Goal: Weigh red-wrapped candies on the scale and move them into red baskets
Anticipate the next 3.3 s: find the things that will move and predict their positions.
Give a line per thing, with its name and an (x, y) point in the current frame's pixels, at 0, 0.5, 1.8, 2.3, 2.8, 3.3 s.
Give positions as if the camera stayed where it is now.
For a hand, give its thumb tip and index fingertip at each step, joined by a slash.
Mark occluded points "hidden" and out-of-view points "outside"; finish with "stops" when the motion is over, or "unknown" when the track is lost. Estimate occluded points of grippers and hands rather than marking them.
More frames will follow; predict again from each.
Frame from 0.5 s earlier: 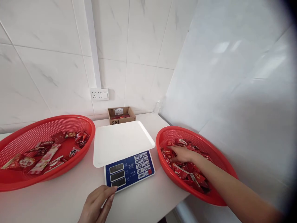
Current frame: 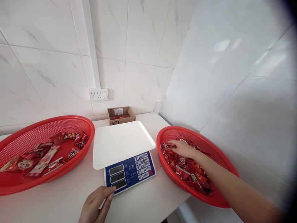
small red basket with candies: (45, 152) (45, 152) (45, 152) (45, 152) (45, 146) (45, 147)
left hand: (110, 196)/(116, 189) (109, 195)/(115, 189) (96, 184)/(96, 172) (63, 168)/(49, 162) (46, 169)/(31, 166) (38, 172)/(17, 172)

